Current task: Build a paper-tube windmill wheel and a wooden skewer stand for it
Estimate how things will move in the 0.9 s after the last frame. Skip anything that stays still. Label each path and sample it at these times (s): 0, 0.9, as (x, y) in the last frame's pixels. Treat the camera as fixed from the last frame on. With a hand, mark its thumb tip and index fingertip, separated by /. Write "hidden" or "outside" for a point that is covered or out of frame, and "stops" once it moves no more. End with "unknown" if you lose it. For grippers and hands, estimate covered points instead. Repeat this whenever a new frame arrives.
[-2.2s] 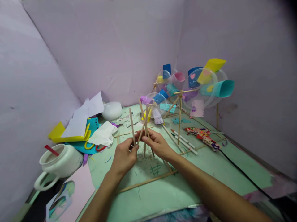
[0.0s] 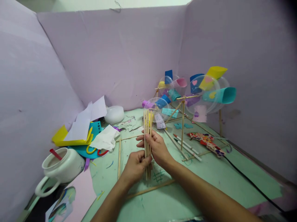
left hand: (156, 155)/(149, 164) (135, 143)/(135, 151)

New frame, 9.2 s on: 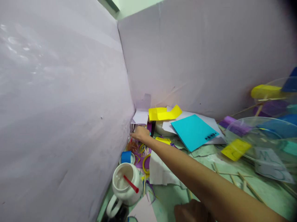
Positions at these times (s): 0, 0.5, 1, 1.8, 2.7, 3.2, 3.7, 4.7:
clear bag of rubber bands: (132, 146) (132, 144) (134, 135) (204, 185) (200, 187) (187, 176) (201, 188) (219, 203)

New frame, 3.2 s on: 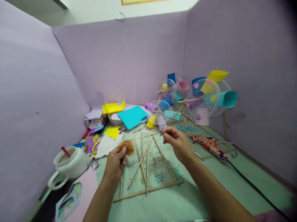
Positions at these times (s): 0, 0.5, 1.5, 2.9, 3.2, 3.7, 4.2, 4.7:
clear bag of rubber bands: (127, 147) (134, 151) (143, 156) (142, 155) (140, 155) (140, 155) (139, 154) (138, 154)
single rubber band: hidden hidden hidden hidden hidden hidden (148, 150) (154, 144)
left hand: (129, 147)/(128, 145) (136, 150)/(135, 149) (140, 157)/(140, 155) (140, 154)/(141, 153) (140, 153)/(140, 153) (140, 153)/(140, 153) stops
right hand: (161, 140)/(158, 140) (157, 139)/(153, 137) (147, 154)/(145, 156) (150, 152)/(148, 154) (151, 152)/(150, 150) (150, 152)/(152, 150) (151, 150)/(151, 146) (154, 143)/(156, 142)

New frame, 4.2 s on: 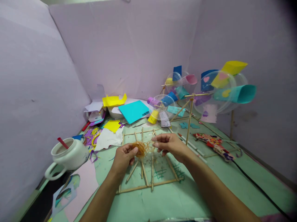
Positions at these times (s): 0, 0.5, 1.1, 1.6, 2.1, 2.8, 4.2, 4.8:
clear bag of rubber bands: (139, 149) (138, 148) (136, 147) (136, 147) (113, 132) (137, 143) (128, 136) (88, 138)
single rubber band: (150, 146) (156, 139) (165, 126) (170, 124) (159, 130) hidden hidden (119, 129)
left hand: (140, 148)/(141, 146) (139, 147)/(139, 146) (137, 145)/(137, 144) (137, 145)/(136, 144) (109, 132)/(109, 132) (131, 134)/(132, 137) (100, 129)/(101, 135) (111, 130)/(113, 135)
right hand: (152, 145)/(152, 141) (157, 139)/(158, 138) (169, 130)/(169, 122) (173, 124)/(172, 120) (162, 132)/(160, 130) (138, 117)/(141, 117) (114, 122)/(117, 123) (118, 126)/(119, 126)

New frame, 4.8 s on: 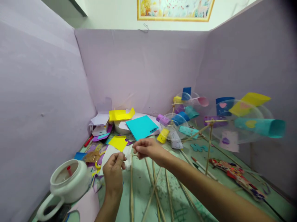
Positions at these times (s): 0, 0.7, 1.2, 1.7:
single rubber band: (133, 152) (187, 165) (180, 171) (179, 177)
left hand: (125, 153)/(126, 159) (135, 160)/(138, 170) (147, 166)/(144, 175) (158, 177)/(152, 186)
right hand: (133, 149)/(134, 148) (190, 164)/(185, 159) (183, 168)/(177, 165) (181, 173)/(176, 170)

